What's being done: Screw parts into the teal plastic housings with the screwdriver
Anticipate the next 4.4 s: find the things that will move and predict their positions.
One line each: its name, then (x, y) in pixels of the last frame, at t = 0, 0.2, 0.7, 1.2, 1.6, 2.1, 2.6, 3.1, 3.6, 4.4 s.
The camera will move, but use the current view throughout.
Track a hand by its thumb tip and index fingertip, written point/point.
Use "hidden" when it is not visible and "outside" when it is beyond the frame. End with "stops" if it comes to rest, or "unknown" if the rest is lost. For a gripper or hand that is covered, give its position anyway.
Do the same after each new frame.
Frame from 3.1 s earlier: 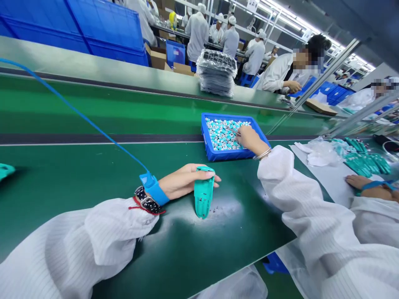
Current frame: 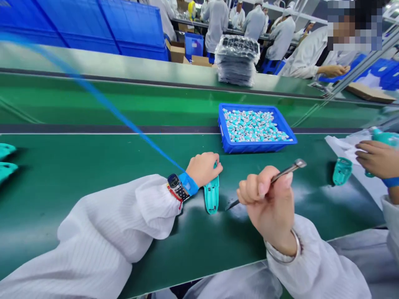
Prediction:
metal screwdriver: (265, 184) (256, 189) (251, 191) (245, 180) (259, 165) (250, 162) (255, 163) (239, 167) (255, 124) (281, 218)
teal plastic housing: (211, 189) (217, 189) (221, 191) (223, 190) (224, 191) (225, 191) (224, 192) (224, 190) (216, 180) (240, 238)
left hand: (219, 164)/(216, 166) (222, 162)/(219, 165) (223, 162)/(221, 164) (224, 160)/(220, 164) (224, 161)/(221, 163) (224, 161)/(221, 166) (224, 161)/(221, 165) (228, 167)/(222, 167) (222, 164)/(219, 158) (275, 270)/(255, 212)
right hand: (286, 171)/(262, 195) (275, 176)/(258, 200) (266, 183)/(253, 205) (261, 164)/(251, 190) (281, 149)/(262, 170) (270, 148)/(251, 167) (277, 145)/(258, 167) (248, 160)/(238, 179) (244, 124)/(249, 126) (256, 246)/(251, 239)

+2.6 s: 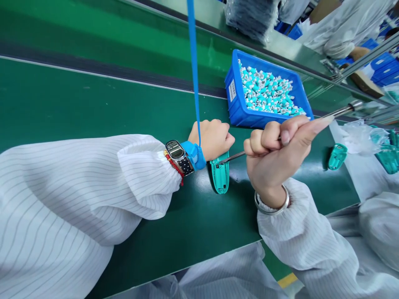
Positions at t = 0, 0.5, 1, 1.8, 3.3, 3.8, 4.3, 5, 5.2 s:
metal screwdriver: (284, 137) (280, 139) (274, 90) (331, 211) hidden (301, 138) (279, 143) (289, 145) (294, 146)
teal plastic housing: (219, 168) (220, 166) (213, 154) (255, 225) (322, 148) (322, 148) (322, 148) hidden hidden
teal plastic housing: hidden hidden hidden hidden outside (201, 163) (213, 166) (217, 171) (216, 172)
left hand: (228, 133)/(221, 138) (230, 141)/(222, 140) (225, 137)/(219, 129) (299, 262)/(277, 197) outside (216, 147)/(211, 135) (234, 141)/(226, 138) (234, 142)/(227, 144) (235, 144)/(227, 144)
right hand: (327, 114)/(289, 142) (313, 127)/(268, 156) (260, 89)/(265, 93) (305, 251)/(281, 231) unknown

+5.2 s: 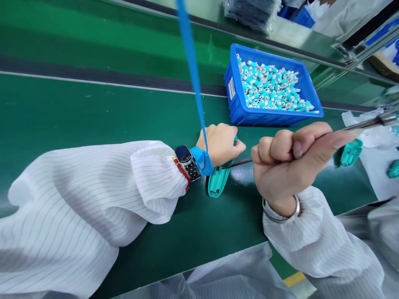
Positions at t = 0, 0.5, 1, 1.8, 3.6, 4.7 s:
metal screwdriver: (296, 145) (297, 142) (292, 147) (287, 149) (317, 137) (253, 91)
teal plastic housing: (221, 171) (222, 171) (223, 172) (224, 170) (220, 165) (226, 188)
left hand: (239, 142)/(230, 143) (238, 141)/(231, 143) (239, 142)/(232, 144) (240, 144)/(233, 144) (238, 143)/(232, 145) (279, 179)/(259, 185)
right hand: (364, 119)/(301, 154) (350, 123)/(313, 152) (351, 122)/(295, 153) (341, 128)/(290, 161) (344, 96)/(318, 120) (242, 93)/(244, 90)

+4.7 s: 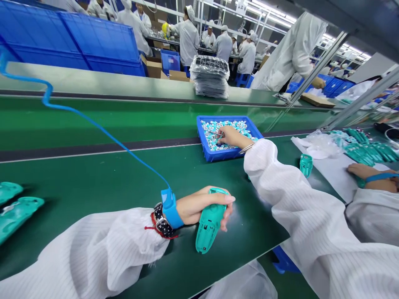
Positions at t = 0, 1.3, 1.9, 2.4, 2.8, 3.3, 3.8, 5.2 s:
metal screwdriver: (222, 136) (245, 207) (297, 195) (263, 191) (233, 177) (243, 176) (239, 175) (235, 176)
teal plastic housing: (211, 219) (223, 228) (284, 172) stops
teal plastic housing: (16, 216) (16, 216) (16, 216) outside (179, 204) (205, 206) stops
left hand: (235, 200)/(228, 208) (252, 256)/(232, 256) (168, 223)/(171, 217) (53, 217)/(34, 205) (188, 183)/(185, 179) (217, 178)/(214, 181) stops
right hand: (215, 139)/(216, 136) (227, 229)/(235, 225) (291, 177)/(292, 180) (254, 178)/(251, 176) (232, 165)/(224, 164) (265, 159)/(247, 176) (259, 155)/(243, 172) (251, 160)/(236, 177)

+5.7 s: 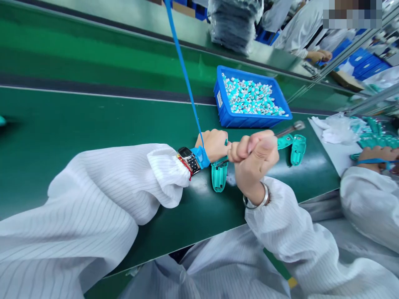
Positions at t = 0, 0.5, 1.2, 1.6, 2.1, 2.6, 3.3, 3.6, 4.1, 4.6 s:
metal screwdriver: (259, 145) (273, 161) (266, 173) (264, 174) (269, 144) (279, 132) (240, 102) (256, 95) (269, 150) (258, 163)
teal plastic housing: (219, 168) (217, 161) (218, 162) (220, 163) (219, 164) (218, 166) (217, 159) (215, 156) (233, 169) (226, 175)
small teal and white part: hidden hidden hidden hidden hidden hidden hidden hidden (252, 161) (241, 167)
left hand: (231, 146)/(224, 147) (226, 140)/(221, 142) (227, 140)/(221, 141) (227, 140)/(222, 139) (226, 139)/(220, 141) (229, 141)/(223, 143) (240, 134)/(229, 142) (246, 141)/(230, 149) (260, 198)/(235, 187) (250, 193)/(235, 185)
right hand: (272, 138)/(251, 153) (289, 158)/(263, 168) (289, 169)/(261, 180) (270, 175)/(250, 188) (288, 134)/(265, 154) (276, 122)/(265, 131) (233, 92)/(231, 99) (242, 103)/(247, 105) (253, 164)/(250, 161) (239, 166)/(243, 170)

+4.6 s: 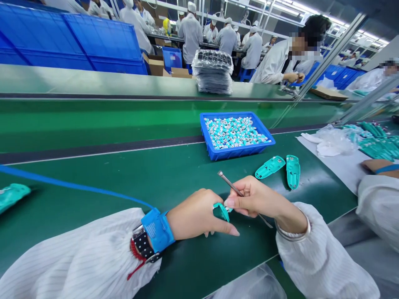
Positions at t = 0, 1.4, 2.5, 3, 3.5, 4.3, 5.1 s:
metal screwdriver: (244, 199) (238, 203) (288, 165) (287, 168) (285, 175) (236, 166) (232, 173)
teal plastic housing: (221, 213) (205, 223) (274, 164) stops
teal plastic housing: (11, 196) (11, 196) (11, 196) outside (130, 208) (211, 204) (210, 206)
left hand: (242, 236)/(231, 224) (236, 222)/(237, 218) (212, 215)/(210, 211) (53, 202)/(45, 190) (150, 181)/(149, 171) (223, 174)/(217, 176) (223, 175)/(216, 177)
right hand: (222, 207)/(233, 207) (223, 191)/(224, 196) (277, 155)/(282, 152) unknown

